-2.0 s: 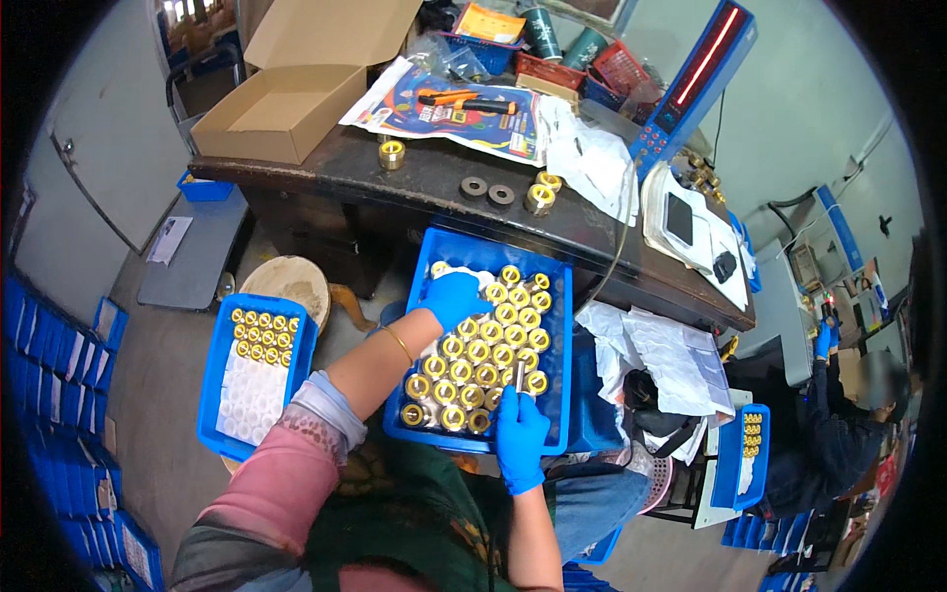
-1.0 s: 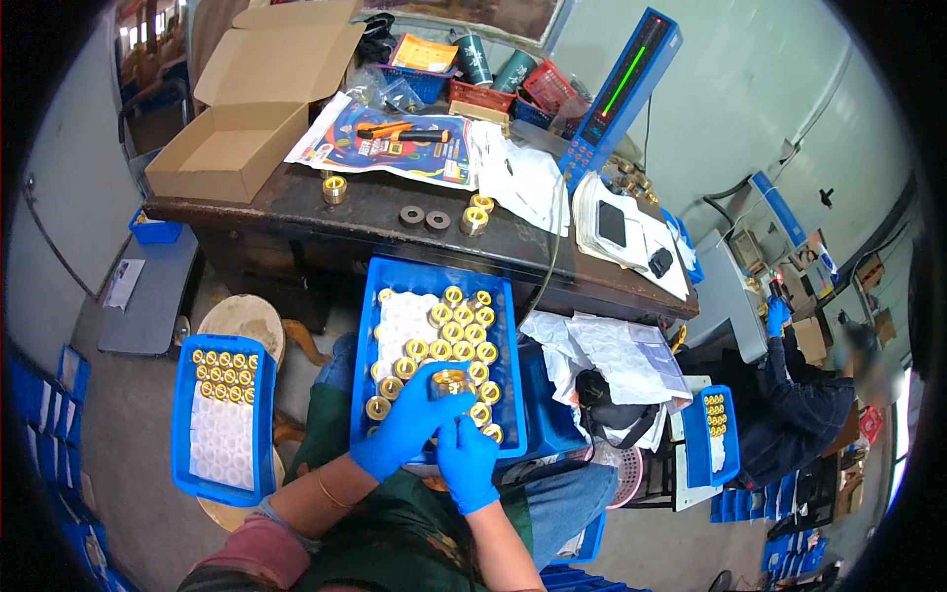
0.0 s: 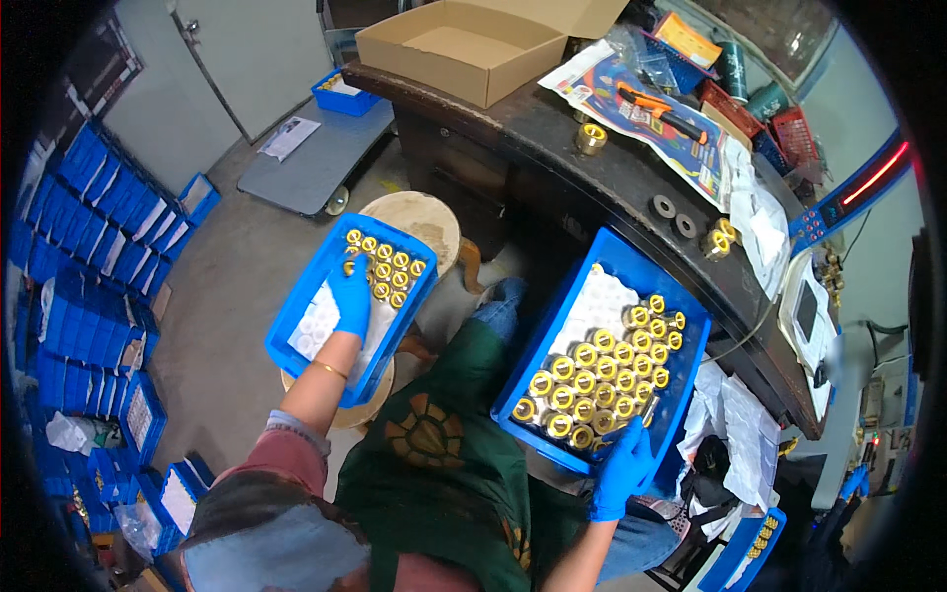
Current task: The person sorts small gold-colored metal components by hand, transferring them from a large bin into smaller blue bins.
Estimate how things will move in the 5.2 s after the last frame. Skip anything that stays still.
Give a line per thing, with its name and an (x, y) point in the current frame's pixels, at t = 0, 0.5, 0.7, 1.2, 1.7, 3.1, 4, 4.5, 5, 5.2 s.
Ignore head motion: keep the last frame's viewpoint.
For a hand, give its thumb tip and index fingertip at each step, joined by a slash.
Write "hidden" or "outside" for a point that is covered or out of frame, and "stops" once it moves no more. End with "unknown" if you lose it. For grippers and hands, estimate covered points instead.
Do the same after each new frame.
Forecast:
metal gauge probe with cable: (651, 410) (649, 414) (646, 413) (634, 409) (627, 399) (590, 415) (652, 409) (642, 406) (621, 402) (630, 411)
brass and steel threaded fitting: (351, 268) (332, 262) (336, 260) stops
brass and steel threaded fitting: hidden hidden hidden hidden (672, 354) (613, 390) (385, 309) stops
brass and steel threaded fitting: hidden hidden hidden hidden hidden hidden hidden hidden (679, 371) (678, 408)
left hand: (367, 258)/(362, 252) (339, 256)/(329, 258) (354, 253)/(341, 250) (628, 315)/(635, 307) (657, 367)/(666, 345) (606, 413)/(619, 353) (388, 316)/(375, 273) (617, 358)/(605, 340) (643, 370)/(657, 347) (643, 400)/(660, 378)
right hand: (636, 423)/(619, 430) (633, 424)/(616, 431) (630, 428)/(619, 432) (617, 420)/(609, 434) (614, 415)/(604, 427) (571, 416)/(575, 419) (636, 421)/(618, 431) (622, 419)/(614, 425) (606, 418)/(599, 430) (608, 424)/(592, 436)

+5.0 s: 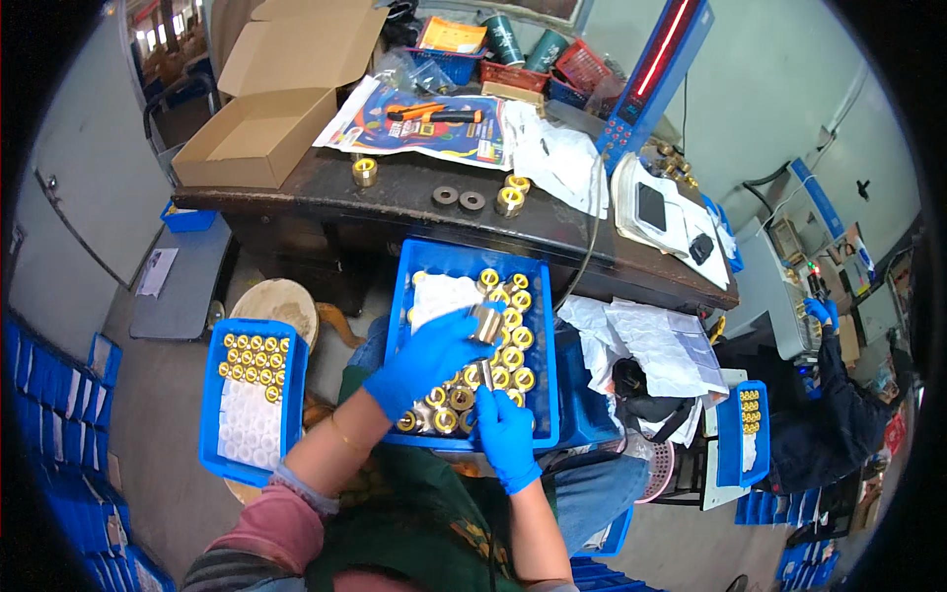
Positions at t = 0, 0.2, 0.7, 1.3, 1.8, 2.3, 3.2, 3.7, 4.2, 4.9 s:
metal gauge probe with cable: (487, 376) (497, 380) (497, 391) (469, 401) (524, 371) (519, 376) (493, 375) (484, 394) (494, 399) (526, 371)
brass and steel threaded fitting: (485, 324) (494, 355) (482, 371) (459, 374) (257, 373) (257, 379) (257, 389) stops
brass and steel threaded fitting: hidden hidden hidden hidden hidden hidden (500, 327) (478, 370) (484, 374) (245, 357)
left hand: (481, 340)/(490, 315) (489, 365)/(502, 339) (483, 391)/(482, 359) (472, 398)/(466, 348) (270, 378)/(254, 345) (258, 386)/(250, 359) (489, 332)/(495, 310) (493, 386)/(491, 358) (490, 403)/(491, 342) (256, 363)/(242, 329)
right hand: (479, 396)/(482, 409) (481, 400)/(475, 417) (473, 408)/(483, 411) (456, 410)/(463, 411) (513, 390)/(508, 401) (509, 395)/(506, 408) (489, 395)/(492, 408) (476, 402)/(484, 402) (483, 408)/(482, 408) (519, 387)/(507, 404)

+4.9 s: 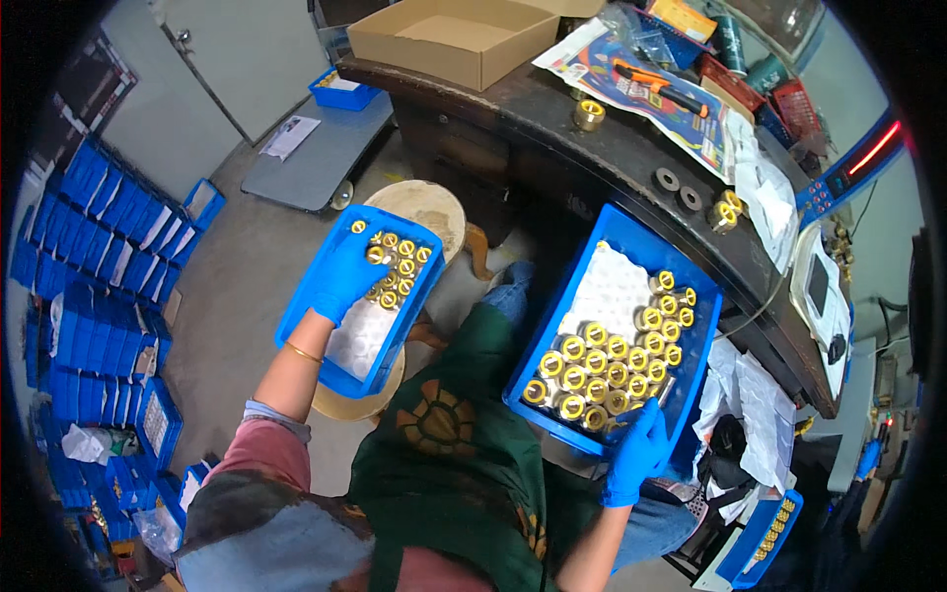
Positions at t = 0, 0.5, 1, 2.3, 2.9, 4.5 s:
metal gauge probe with cable: (664, 391) (667, 393) (650, 391) (634, 395) (621, 381) (642, 377)
brass and steel threaded fitting: (377, 255) (362, 278) stops
brass and steel threaded fitting: hidden hidden hidden (663, 382) (536, 273) (341, 274)
left hand: (383, 263)/(381, 223) (359, 276)/(357, 247) (633, 330)/(651, 320) (639, 403)/(652, 368) (540, 293)/(536, 259) (656, 303)/(651, 300)
right hand: (652, 403)/(631, 414) (650, 405)/(629, 416) (635, 404)/(624, 413) (614, 404)/(610, 408) (607, 399)/(607, 407) (627, 393)/(620, 405)

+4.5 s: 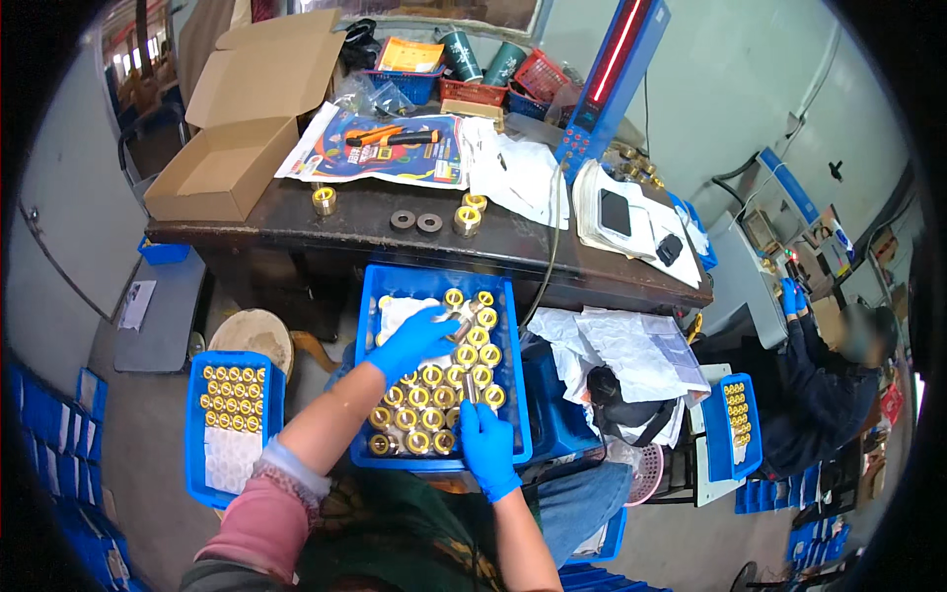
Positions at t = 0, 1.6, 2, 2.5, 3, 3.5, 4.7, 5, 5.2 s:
metal gauge probe with cable: (471, 388) (486, 384) (488, 385) (466, 393) (437, 381) (439, 402) (437, 429) (438, 428) (420, 424)
brass and steel threaded fitting: (459, 326) (248, 379) (253, 442) stops
brass and steel threaded fitting: hidden hidden hidden (451, 300) (441, 298) (432, 372) (426, 408) (426, 405) (403, 401)
left hand: (453, 322)/(455, 321) (271, 392)/(250, 358) (269, 444)/(231, 412) (336, 360)/(336, 323) (443, 307)/(430, 299) (430, 383)/(443, 357) (443, 433)/(454, 394) (444, 431)/(428, 364) (415, 422)/(399, 370)
right hand: (462, 408)/(468, 420) (477, 406)/(477, 417) (482, 401)/(477, 419) (460, 413)/(467, 424) (435, 413)/(437, 400) (436, 420)/(438, 421) (422, 443)/(423, 451) (423, 440)/(426, 442) (407, 439)/(410, 438)

